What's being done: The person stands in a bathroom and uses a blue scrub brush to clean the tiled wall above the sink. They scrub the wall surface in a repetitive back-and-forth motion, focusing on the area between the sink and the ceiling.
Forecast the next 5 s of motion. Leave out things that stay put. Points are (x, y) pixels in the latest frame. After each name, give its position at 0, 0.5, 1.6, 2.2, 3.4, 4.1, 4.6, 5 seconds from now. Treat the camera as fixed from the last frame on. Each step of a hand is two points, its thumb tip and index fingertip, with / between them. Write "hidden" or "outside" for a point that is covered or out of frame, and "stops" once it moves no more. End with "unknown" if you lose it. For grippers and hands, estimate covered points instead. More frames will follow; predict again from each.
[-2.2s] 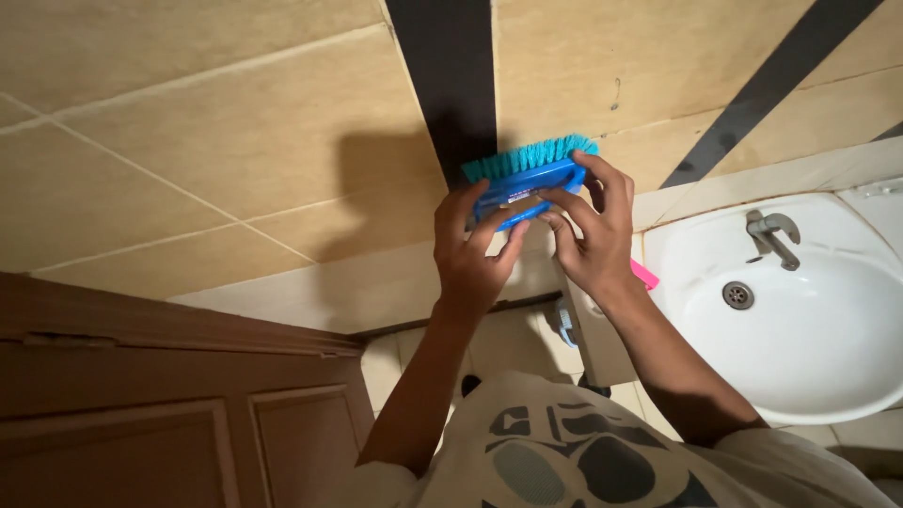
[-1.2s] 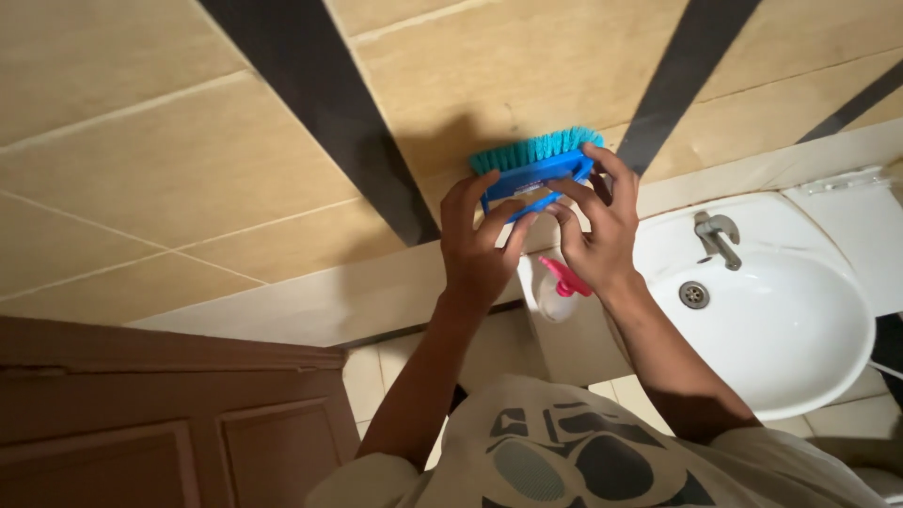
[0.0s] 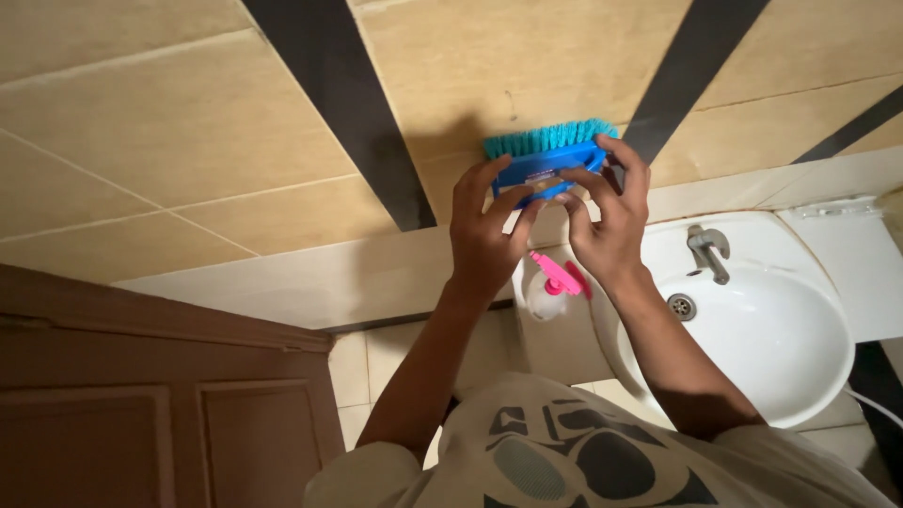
blue scrub brush: (550, 159) (481, 170) (487, 168) (557, 160) (516, 172) (435, 190) (392, 199) (384, 213)
left hand: (538, 203)/(528, 190) (472, 215)/(458, 200) (480, 211)/(465, 199) (545, 205)/(536, 190) (512, 215)/(498, 201) (429, 231)/(414, 218) (384, 237)/(366, 227) (378, 249)/(363, 239)
right hand: (564, 193)/(564, 176) (497, 203)/(495, 185) (504, 200)/(504, 184) (570, 195)/(572, 178) (531, 205)/(530, 189) (450, 221)/(446, 204) (411, 228)/(404, 213) (403, 238)/(396, 225)

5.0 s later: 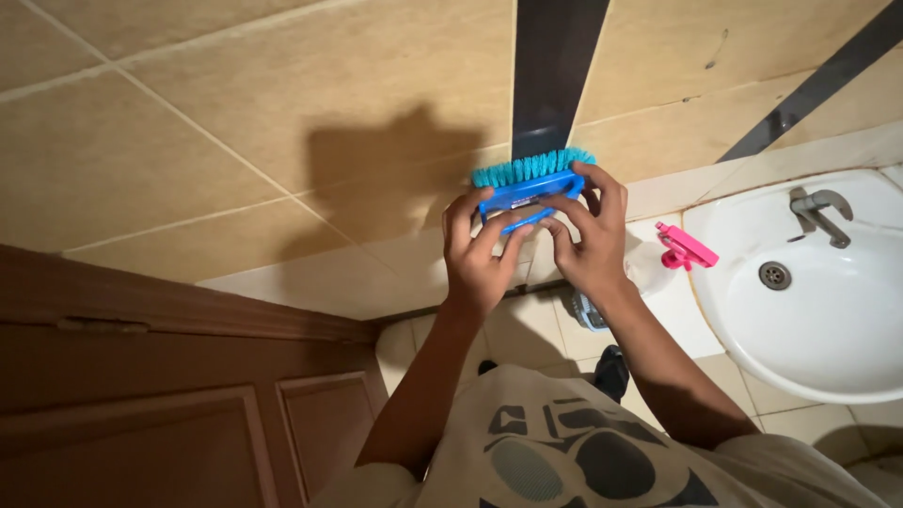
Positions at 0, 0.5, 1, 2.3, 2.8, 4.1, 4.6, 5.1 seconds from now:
blue scrub brush: (532, 188) (524, 206) (521, 211) (529, 172) (527, 176) (521, 210) (522, 208) (524, 189)
left hand: (527, 228)/(514, 217) (520, 243)/(509, 233) (519, 246)/(509, 236) (516, 217)/(508, 202) (516, 221)/(511, 209) (514, 246)/(512, 233) (516, 243)/(512, 231) (517, 229)/(510, 216)
right hand: (546, 215)/(545, 200) (537, 232)/(537, 218) (538, 234)/(540, 221) (544, 206)/(537, 187) (542, 211)/(537, 194) (534, 240)/(528, 227) (536, 236)/(532, 225) (543, 219)/(537, 205)

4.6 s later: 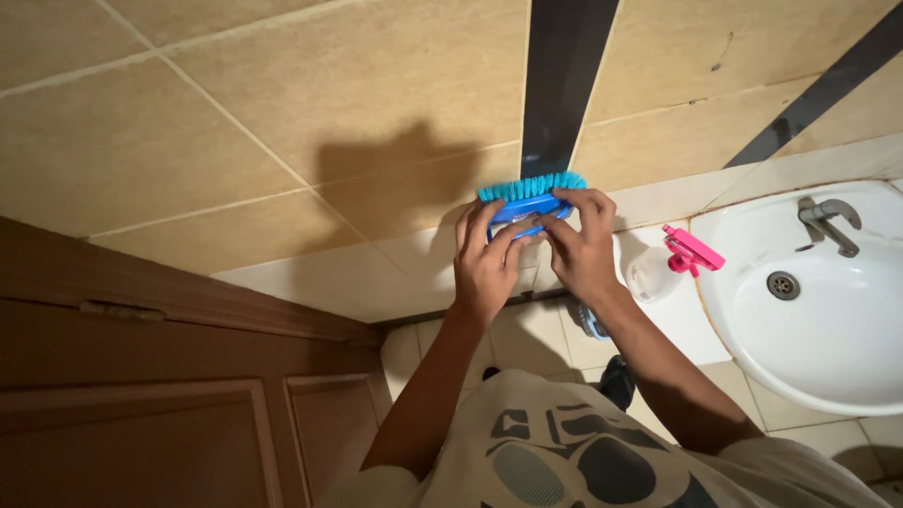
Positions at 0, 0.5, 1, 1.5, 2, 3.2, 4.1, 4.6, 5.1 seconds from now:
blue scrub brush: (531, 203) (534, 184) (540, 164) (581, 149) (663, 131) (741, 115) (608, 141) (550, 157) (502, 168)
left hand: (524, 238)/(520, 225) (526, 222)/(519, 209) (526, 208)/(523, 193) (572, 194)/(562, 181) (648, 178)/(645, 161) (722, 165)/(720, 149) (599, 188)/(590, 174) (540, 202)/(528, 187) (497, 211)/(481, 197)
right hand: (544, 232)/(541, 220) (551, 214)/(546, 200) (557, 197)/(551, 182) (598, 186)/(591, 168) (673, 169)/(676, 149) (748, 157)/(755, 136) (621, 177)/(624, 158) (562, 190)/(563, 172) (516, 201)/(515, 184)

